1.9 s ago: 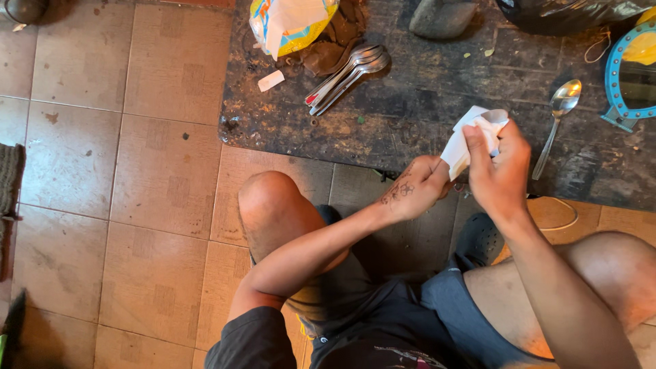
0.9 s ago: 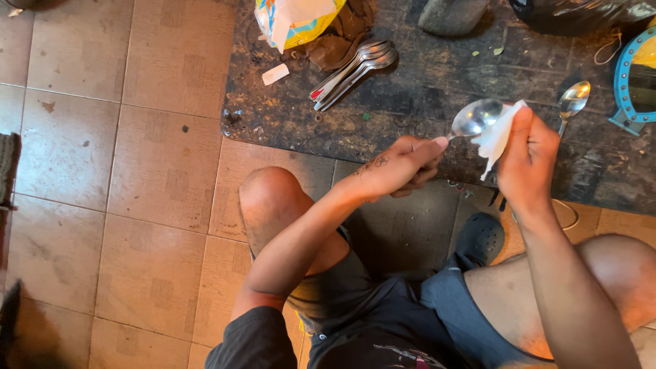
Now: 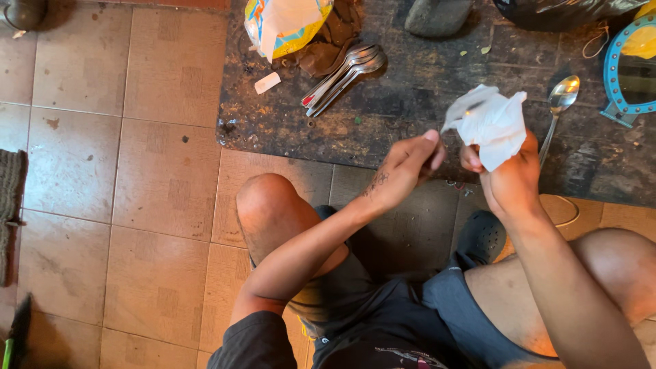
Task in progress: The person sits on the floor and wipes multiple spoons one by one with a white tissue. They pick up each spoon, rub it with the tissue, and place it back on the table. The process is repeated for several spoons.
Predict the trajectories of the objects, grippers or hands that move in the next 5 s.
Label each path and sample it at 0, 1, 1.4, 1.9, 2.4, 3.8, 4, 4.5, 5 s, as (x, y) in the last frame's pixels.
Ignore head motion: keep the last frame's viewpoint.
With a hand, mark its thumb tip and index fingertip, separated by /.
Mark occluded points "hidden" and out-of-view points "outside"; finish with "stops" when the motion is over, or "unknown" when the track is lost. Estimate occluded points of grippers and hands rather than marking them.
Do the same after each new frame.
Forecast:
white tissue: (492, 123) (464, 145) (465, 135) (461, 151) (446, 172) (426, 189) (419, 203) (431, 184) (504, 135)
metal spoon: (442, 131) (431, 154) (443, 155) (431, 158) (415, 139) (407, 145) (405, 151) (412, 140) (451, 105)
left hand: (430, 132)/(431, 168) (427, 157)/(421, 168) (439, 160)/(429, 183) (427, 159)/(409, 184) (393, 105)/(407, 130) (402, 100)/(398, 135) (410, 112)/(400, 147) (400, 93)/(401, 129) (398, 102)/(431, 98)
right hand: (485, 127)/(476, 127) (477, 133)/(478, 147) (467, 125)/(466, 129) (468, 134)/(468, 137) (450, 164)/(463, 179) (421, 164)/(420, 167) (411, 187)/(408, 180) (432, 161)/(432, 160) (533, 111)/(488, 116)

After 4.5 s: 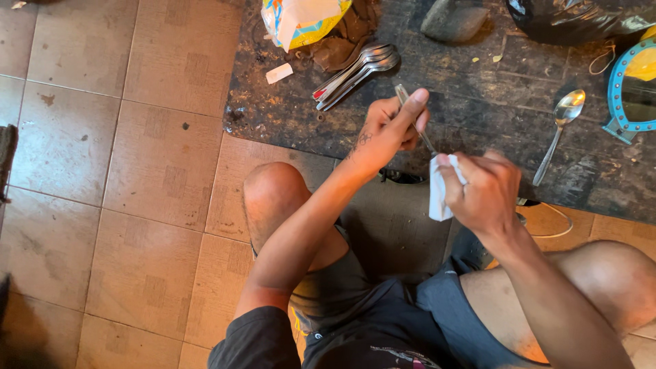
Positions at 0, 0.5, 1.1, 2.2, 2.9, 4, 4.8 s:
white tissue: (442, 187) (517, 142) (513, 142) (479, 168) (442, 191) (547, 169) (548, 165)
metal spoon: (426, 141) (468, 109) (500, 127) (492, 139) (421, 126) (549, 130) (555, 132)
left hand: (419, 94)/(416, 130) (417, 103)/(448, 101) (465, 158)/(487, 142) (446, 144)/(441, 154) (405, 89)/(414, 91) (451, 125)/(458, 115) (436, 126)/(430, 119)
right hand: (444, 164)/(444, 163) (548, 121)/(502, 123) (559, 123)/(507, 102) (494, 143)/(468, 162) (440, 162)/(440, 186) (545, 148)/(539, 148) (554, 142)/(569, 145)

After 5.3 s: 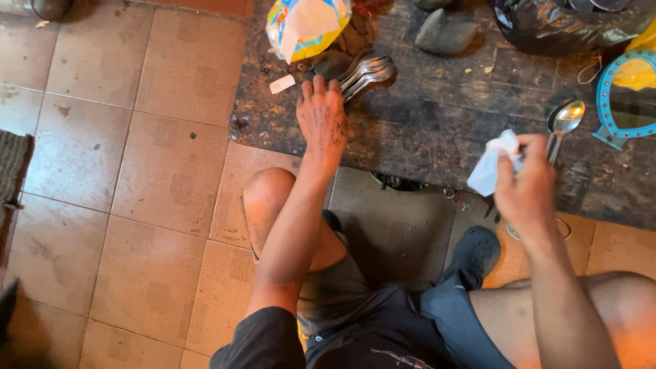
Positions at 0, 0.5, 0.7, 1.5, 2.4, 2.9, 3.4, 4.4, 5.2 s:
white tissue: (493, 163) (452, 160) (447, 164) (455, 146) (490, 140) (506, 135) (493, 136) (487, 141) (470, 165)
metal spoon: hidden hidden hidden (350, 68) (469, 122) (477, 142) (475, 155) (470, 167) (448, 162)
left hand: (332, 102)/(333, 90) (338, 95)/(331, 89) (338, 94)/(330, 88) (335, 89)/(334, 84) (434, 137)/(435, 131) (447, 157)/(450, 154) (447, 164)/(447, 158) (451, 181)/(458, 172) (423, 169)/(436, 156)
right hand: (503, 151)/(518, 140) (449, 149)/(462, 140) (447, 146)/(468, 140) (453, 150)/(468, 125) (510, 161)/(520, 117) (500, 148)/(526, 111) (494, 131)/(503, 134) (493, 137)/(485, 137) (470, 162)/(470, 157)

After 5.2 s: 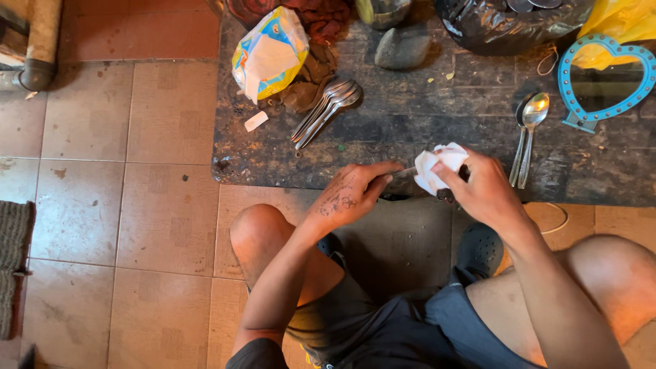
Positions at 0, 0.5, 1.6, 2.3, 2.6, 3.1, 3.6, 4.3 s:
white tissue: (438, 167) (412, 228) (458, 168) (549, 131) (475, 131) (443, 143) (424, 169) (403, 184)
metal spoon: (412, 169) (385, 208) (426, 178) (448, 158) (420, 133) (441, 137) (420, 165) (385, 156)
left hand: (390, 179)/(401, 165) (362, 207)/(374, 205) (398, 181)/(413, 178) (412, 173)/(428, 161) (393, 160)/(402, 154) (410, 171)/(412, 162) (401, 165)/(401, 146) (351, 124)/(348, 134)
right hand: (436, 165)/(437, 159) (415, 224)/(424, 221) (453, 175)/(454, 164) (575, 125)/(540, 129) (500, 137)/(470, 125) (447, 168)/(432, 165) (435, 170)/(430, 167) (414, 183)/(417, 182)

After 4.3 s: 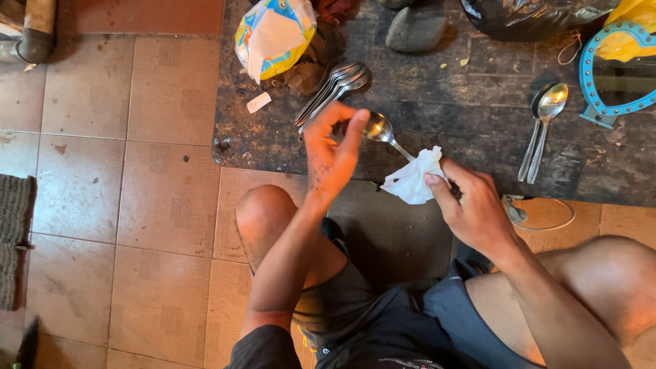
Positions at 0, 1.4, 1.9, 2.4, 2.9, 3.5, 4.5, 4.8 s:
white tissue: (415, 177) (548, 174) (554, 146) (558, 131) (481, 137) (471, 120) (445, 123) (455, 116)
metal spoon: (399, 148) (545, 144) (556, 122) (543, 125) stops
metal spoon: hidden hidden hidden hidden hidden (315, 76) (422, 125) (425, 128)
left hand: (364, 112)/(360, 123) (458, 137)/(454, 116) (369, 109)/(362, 99) (316, 111)/(309, 103) (313, 108)/(308, 104) (300, 105)/(296, 95) (403, 148)/(399, 147) (406, 151)/(404, 148)
right hand: (427, 176)/(430, 175) (533, 173)/(527, 171) (545, 138)/(550, 149) (540, 130)/(571, 132) (485, 134)/(495, 128) (481, 121)/(492, 109) (473, 116)/(464, 101) (463, 130)/(463, 107)

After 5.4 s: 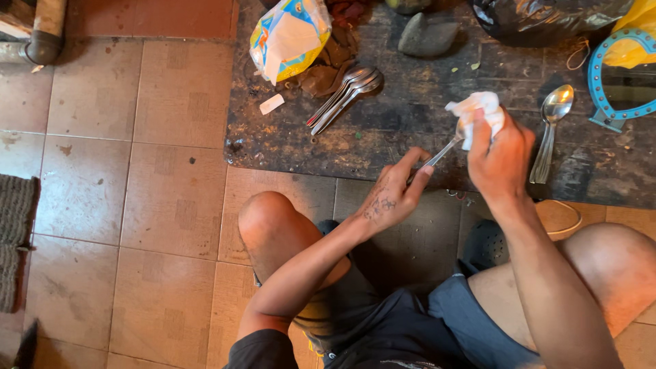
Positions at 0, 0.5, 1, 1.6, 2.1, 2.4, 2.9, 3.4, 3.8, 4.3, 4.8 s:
white tissue: (479, 116) (475, 122) (460, 133) (482, 129) (462, 136) (460, 135) (449, 141) (420, 164) (427, 177) (439, 179) (552, 141)
metal spoon: (450, 146) (447, 147) (420, 142) (452, 148) (428, 142) (445, 129) (448, 144) (401, 144) (330, 113) (413, 159) (547, 117)
left hand: (430, 168)/(430, 165) (430, 172)/(429, 169) (390, 154)/(395, 155) (431, 167)/(436, 170) (398, 155)/(401, 160) (421, 153)/(428, 159) (418, 145)/(415, 142) (379, 115)/(386, 118) (296, 88)/(314, 96) (400, 124)/(396, 137) (409, 125)/(409, 138)
right hand: (479, 112)/(471, 112) (463, 121)/(464, 119) (464, 132)/(472, 143) (473, 119)/(466, 125) (468, 132)/(476, 145) (471, 127)/(443, 132) (441, 145)/(430, 164) (411, 166)/(420, 188) (420, 183)/(424, 202) (427, 185)/(424, 186) (542, 143)/(547, 142)

